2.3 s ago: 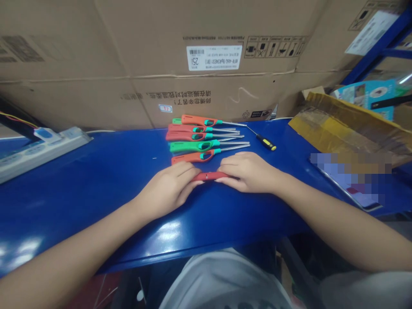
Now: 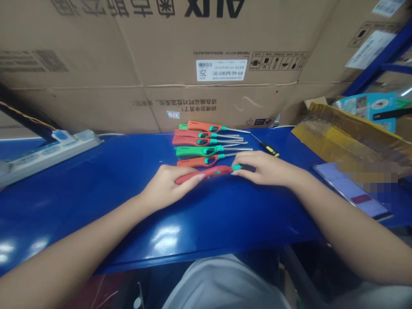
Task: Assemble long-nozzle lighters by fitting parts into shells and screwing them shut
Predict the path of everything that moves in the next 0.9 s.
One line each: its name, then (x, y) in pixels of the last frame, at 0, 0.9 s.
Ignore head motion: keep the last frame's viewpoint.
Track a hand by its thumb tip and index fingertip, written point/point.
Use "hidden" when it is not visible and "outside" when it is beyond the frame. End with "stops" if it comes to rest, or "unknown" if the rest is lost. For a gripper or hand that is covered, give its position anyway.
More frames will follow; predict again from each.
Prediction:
left hand: (202, 177)/(202, 178) (204, 187)/(203, 184)
right hand: (234, 174)/(235, 173) (228, 180)/(231, 179)

